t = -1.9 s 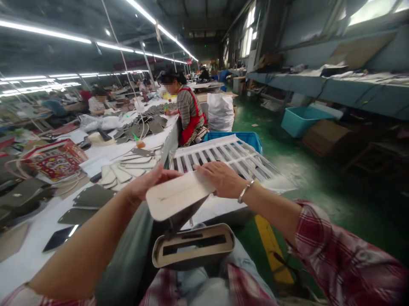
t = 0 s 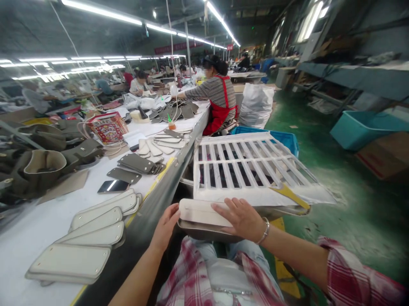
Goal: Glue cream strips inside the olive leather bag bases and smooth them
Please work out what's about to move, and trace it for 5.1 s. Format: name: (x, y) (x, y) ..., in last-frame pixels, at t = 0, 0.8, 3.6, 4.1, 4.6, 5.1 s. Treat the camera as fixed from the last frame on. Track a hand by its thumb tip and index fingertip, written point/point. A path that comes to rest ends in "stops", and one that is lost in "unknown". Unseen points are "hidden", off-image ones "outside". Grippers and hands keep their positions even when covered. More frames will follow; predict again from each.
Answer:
cream oblong strip: (207, 212) (210, 218) (218, 218) (217, 217) (213, 221) (213, 220)
olive leather bag body: (206, 231) (210, 224) (219, 227) (218, 225) (216, 226) (213, 227)
left hand: (178, 211)/(179, 204) (208, 223)/(211, 214) (186, 211)/(182, 224) (185, 211)/(178, 222) (188, 215)/(180, 226) (188, 214)/(179, 225)
right hand: (224, 229)/(214, 205) (224, 236)/(214, 213) unknown

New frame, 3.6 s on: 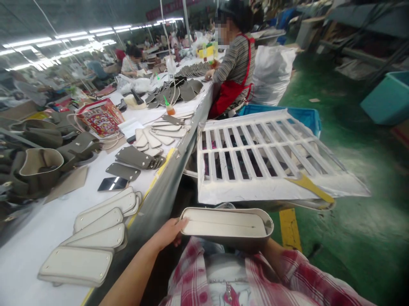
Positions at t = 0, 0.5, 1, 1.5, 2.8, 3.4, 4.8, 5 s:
cream oblong strip: (224, 224) (223, 222) (219, 225) (218, 226) (225, 225) (227, 224) (214, 225) (223, 222)
olive leather bag body: (225, 238) (225, 235) (220, 235) (219, 236) (224, 232) (226, 232) (214, 233) (223, 230)
left hand: (186, 217)/(183, 230) (186, 216)/(178, 229) (189, 220)/(181, 233) (189, 220)/(180, 231) (185, 214)/(181, 223) (186, 214)/(184, 225) (180, 213)/(185, 222) (182, 214)/(188, 216)

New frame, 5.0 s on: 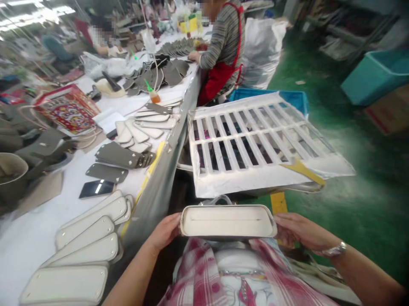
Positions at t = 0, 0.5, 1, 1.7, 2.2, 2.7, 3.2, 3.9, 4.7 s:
cream oblong strip: (228, 221) (228, 219) (224, 227) (222, 226) (223, 225) (228, 226) (225, 222) (228, 220) (235, 230)
olive leather bag body: (228, 229) (228, 227) (226, 237) (222, 233) (223, 232) (228, 233) (226, 229) (228, 222) (236, 240)
right hand: (272, 217)/(275, 229) (270, 215)/(272, 226) (272, 223)/(282, 239) (270, 220)/(278, 234) (273, 221)/(275, 227) (263, 220)/(276, 230) (262, 221)/(272, 228) (271, 222)/(276, 224) (267, 216)/(259, 217)

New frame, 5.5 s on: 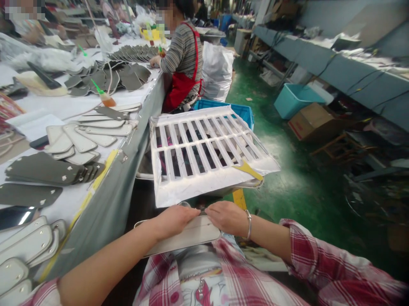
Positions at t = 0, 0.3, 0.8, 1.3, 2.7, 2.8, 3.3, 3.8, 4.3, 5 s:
cream oblong strip: (181, 234) (181, 234) (177, 233) (172, 234) (174, 237) (174, 238) (175, 236) (174, 233) (172, 228) (167, 227)
olive leather bag body: (182, 241) (182, 240) (177, 238) (172, 237) (173, 240) (174, 242) (175, 239) (173, 236) (172, 231) (166, 230)
left hand: (191, 220)/(203, 217) (187, 221)/(202, 214) (162, 226)/(177, 216) (140, 232)/(157, 220) (197, 248)/(199, 243) (197, 246)/(198, 245) (199, 238)/(197, 241) (197, 234)/(196, 234) (180, 234)/(178, 239) (166, 237)/(166, 237)
right hand: (208, 218)/(208, 217) (203, 212)/(208, 213) (189, 215)/(183, 216) (164, 220)/(157, 223) (216, 246)/(214, 241) (214, 243)/(212, 244) (212, 236)/(218, 234) (204, 233)/(202, 250) (198, 229)/(193, 243) (181, 230)/(174, 247)

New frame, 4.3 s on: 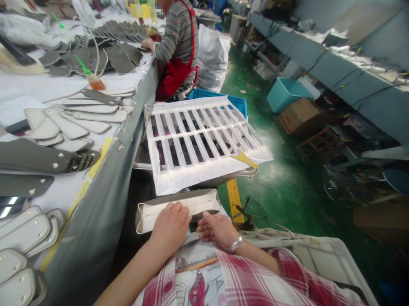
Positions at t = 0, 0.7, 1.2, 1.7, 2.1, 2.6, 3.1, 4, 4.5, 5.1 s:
cream oblong strip: (179, 211) (174, 210) (174, 209) (173, 211) (170, 211) (168, 211) (185, 212) hidden hidden (184, 212)
olive leather bag body: (179, 213) (174, 213) (174, 212) (172, 215) (170, 216) (168, 218) (187, 219) hidden hidden (184, 219)
yellow plastic scraper: (244, 159) (244, 159) (244, 159) (244, 159) (244, 159) (244, 159) (244, 159) (246, 160) (239, 158) (226, 155)
left hand: (188, 215)/(186, 220) (175, 219)/(175, 219) (163, 218)/(162, 224) (141, 230)/(142, 233) (135, 231)/(137, 234) (127, 236)/(130, 219) (189, 226)/(189, 199) unknown
right hand: (204, 211)/(200, 224) (188, 212)/(183, 228) (180, 216)/(173, 231) (167, 220)/(160, 237) (158, 223)/(150, 240) (141, 229)/(130, 251) (231, 196)/(226, 209) (250, 157)/(251, 158) unknown

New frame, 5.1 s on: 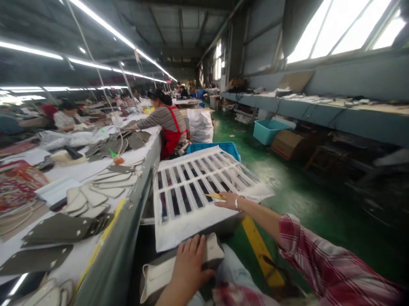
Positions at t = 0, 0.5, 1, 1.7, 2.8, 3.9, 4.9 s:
cream oblong strip: (182, 265) (180, 269) (183, 265) (178, 269) (183, 263) (185, 264) (191, 267)
olive leather bag body: (182, 274) (180, 279) (185, 277) (178, 271) (184, 263) (186, 267) (193, 275)
yellow plastic scraper: (218, 197) (230, 242) (236, 220) (226, 245) (220, 247) (222, 248) (233, 263)
left hand: (212, 272)/(204, 238) (209, 267)/(204, 239) (208, 266)/(203, 237) (215, 264)/(209, 235) (204, 221)/(212, 231) (206, 233)/(213, 242) (217, 242)/(219, 243)
right hand: (216, 200)/(220, 196) (227, 234)/(230, 235) (236, 223)/(235, 227) (223, 234)/(231, 241) (208, 226)/(214, 232) (206, 230)/(213, 237) (215, 242)/(218, 247)

